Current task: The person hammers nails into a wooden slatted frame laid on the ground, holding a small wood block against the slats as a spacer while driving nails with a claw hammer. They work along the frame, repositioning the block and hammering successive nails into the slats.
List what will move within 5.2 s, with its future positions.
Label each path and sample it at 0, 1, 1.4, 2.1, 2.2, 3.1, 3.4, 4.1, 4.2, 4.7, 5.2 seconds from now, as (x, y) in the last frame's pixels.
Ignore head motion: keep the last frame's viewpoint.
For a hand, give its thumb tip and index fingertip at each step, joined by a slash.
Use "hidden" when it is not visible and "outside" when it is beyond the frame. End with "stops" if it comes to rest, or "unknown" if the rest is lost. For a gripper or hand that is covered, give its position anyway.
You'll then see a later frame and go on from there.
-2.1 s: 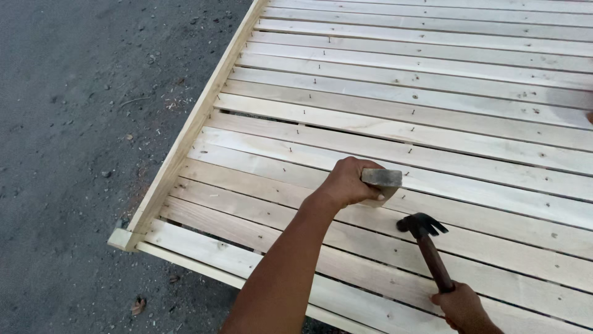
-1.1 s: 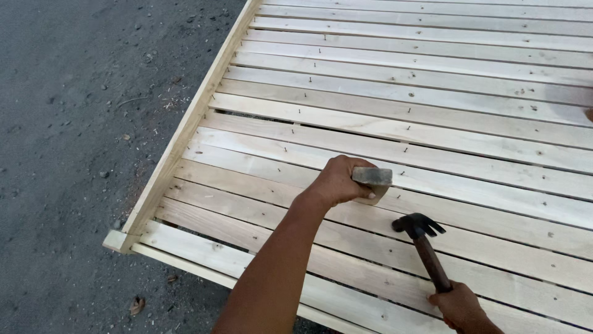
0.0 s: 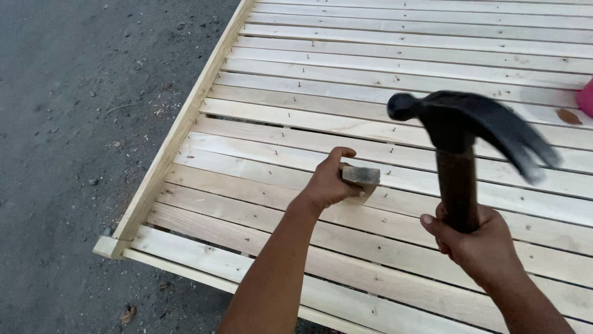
claw hammer: (456, 158) (420, 204) (406, 211) (432, 245) (431, 252) (423, 231) (456, 191) (415, 216) (406, 216) (406, 214) (413, 214)
left hand: (362, 196)/(355, 154) (365, 201)/(355, 156) (363, 203)/(356, 159) (364, 206)/(370, 181) (364, 206)/(370, 182) (369, 202)/(371, 179) (367, 201)/(368, 179) (371, 199)/(372, 176) stops
right hand: (422, 224)/(435, 231) (410, 250)/(425, 254) (400, 257)/(411, 258) (429, 286)/(443, 289) (427, 294)/(441, 297) (418, 273)/(430, 275) (417, 229)/(424, 238) (407, 246)/(419, 248) (403, 260)/(413, 262) (406, 250)/(416, 250) (408, 250)/(421, 254)

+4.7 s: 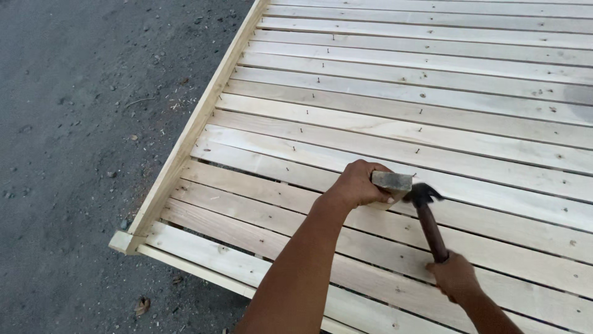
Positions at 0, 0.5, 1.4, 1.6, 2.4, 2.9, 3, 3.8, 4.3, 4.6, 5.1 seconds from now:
claw hammer: (427, 219) (435, 219) (467, 195) (438, 226) (436, 238) (436, 243) (436, 244) (466, 189) (480, 183) (466, 197) (467, 200)
small wood block: (390, 186) (392, 187) (393, 188) (393, 189) (388, 159) (385, 169) (386, 170) stops
left hand: (393, 204)/(391, 180) (394, 203)/(394, 178) (393, 206)/(396, 181) (394, 207)/(396, 181) (392, 174)/(393, 147) (386, 184)/(390, 160) (386, 185)/(390, 161) (389, 185)/(392, 165) (388, 186)/(390, 165) (388, 185)/(393, 164) (389, 182)/(392, 160)
right hand: (426, 257)/(436, 257) (428, 257)/(442, 263) (436, 239)/(449, 246) (433, 275)/(442, 281) (432, 287)/(442, 292) (432, 292)/(445, 295) (430, 292)/(443, 294) (429, 232)/(440, 242) (446, 228)/(457, 237) (438, 235)/(446, 240) (431, 229)/(439, 235)

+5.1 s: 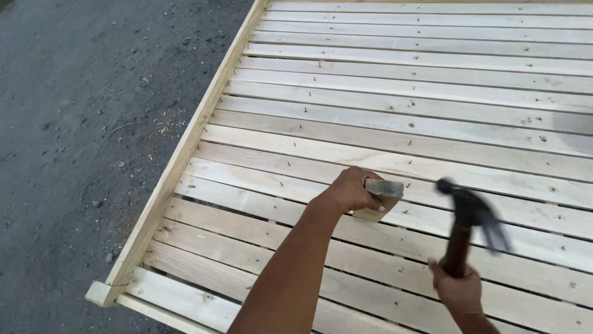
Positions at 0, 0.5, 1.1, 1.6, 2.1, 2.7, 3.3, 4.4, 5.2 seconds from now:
claw hammer: (462, 225) (480, 214) (447, 215) (432, 231) (427, 240) (426, 247) (428, 251) (441, 229) (443, 226)
small wood block: (382, 197) (382, 197) (382, 197) (382, 198) (378, 201) (377, 165) (379, 181) (382, 164) (380, 162)
left hand: (381, 212)/(384, 189) (384, 213)/(385, 188) (381, 213)/(384, 188) (381, 213)/(384, 189) (376, 219)/(382, 193) (378, 181)/(381, 155) (379, 195)/(382, 173) (383, 179)/(386, 156) (385, 176)/(383, 152)
right hand: (427, 256)/(436, 262) (434, 248)/(441, 259) (430, 255)/(444, 258) (434, 274)/(448, 278) (435, 288)/(443, 285) (435, 295)/(442, 294) (428, 296)/(440, 292) (436, 273)/(448, 283) (434, 267)/(445, 278)

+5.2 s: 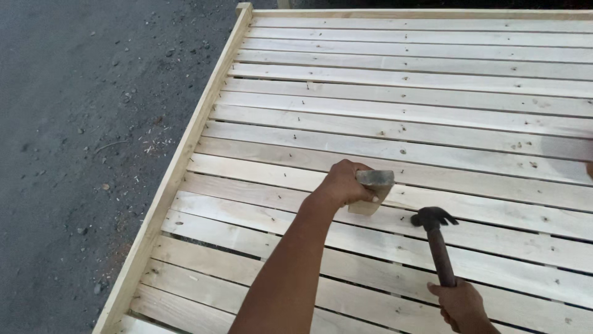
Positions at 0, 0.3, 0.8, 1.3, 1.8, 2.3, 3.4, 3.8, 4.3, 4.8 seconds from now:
claw hammer: (437, 243) (452, 224) (432, 248) (434, 250) (434, 249) (426, 235) (428, 232) (433, 259) (425, 262) (420, 262)
small wood block: (373, 188) (383, 190) (385, 191) (394, 179) (401, 178) (397, 175) (391, 175) stops
left hand: (379, 204)/(376, 177) (384, 206)/(385, 179) (384, 206)/(386, 179) (396, 190)/(398, 164) (406, 186)/(408, 162) (405, 177)/(404, 158) (395, 178)/(396, 160) (393, 177)/(393, 158) (394, 175)/(392, 156) (397, 177)/(396, 159)
right hand: (430, 286)/(441, 296) (422, 265)/(428, 274) (425, 292)/(438, 302) (427, 293)/(437, 298) (427, 288)/(441, 290) (422, 272)/(434, 275) (426, 270)/(437, 272) (425, 297)/(434, 302) (423, 303)/(433, 307) (421, 305)/(432, 306)

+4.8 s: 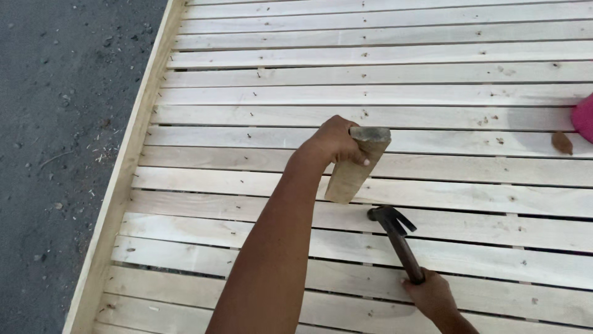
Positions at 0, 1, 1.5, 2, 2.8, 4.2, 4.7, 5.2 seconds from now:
claw hammer: (398, 241) (401, 240) (418, 231) (398, 240) (406, 229) (450, 174) (456, 176) (429, 191)
small wood block: (359, 163) (355, 163) (354, 162) (347, 163) (357, 168) stops
left hand: (365, 166)/(363, 146) (361, 164)/(358, 143) (360, 166)/(358, 142) (354, 170)/(352, 143) (363, 177)/(360, 152) (358, 184)/(358, 159) stops
right hand: (402, 283)/(412, 282) (399, 265)/(409, 259) (401, 258)/(410, 250) (404, 282)/(411, 277) (405, 267)/(417, 269) (403, 224)/(412, 229) (407, 219)/(414, 226) (407, 232)/(417, 238)

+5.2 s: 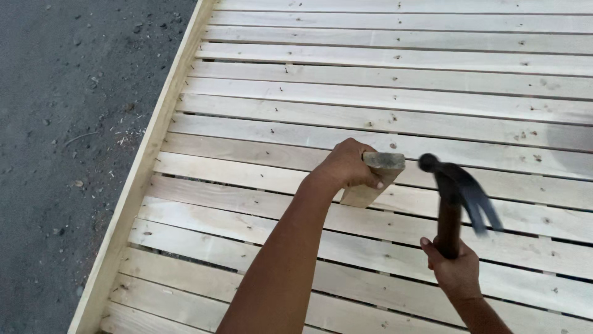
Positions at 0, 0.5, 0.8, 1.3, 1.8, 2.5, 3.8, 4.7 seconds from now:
claw hammer: (450, 204) (431, 197) (445, 217) (455, 190) (437, 205) (415, 226) (417, 231) (439, 193)
small wood block: (376, 178) (375, 156) (374, 152) (375, 153) (370, 152) (366, 139) (359, 139) (366, 140)
left hand: (380, 191)/(381, 166) (379, 173)/(377, 142) (377, 165)/(375, 135) (380, 168)/(379, 138) (374, 164)/(370, 138) (370, 157)/(370, 128) (363, 155)/(367, 129) (368, 157)/(372, 132)
right hand: (423, 244)/(433, 252) (415, 238)/(426, 244) (417, 243)/(427, 243) (423, 230)/(433, 237) (419, 248)/(430, 254) (413, 271)/(423, 273) (412, 273)/(429, 283) (415, 227)/(423, 233)

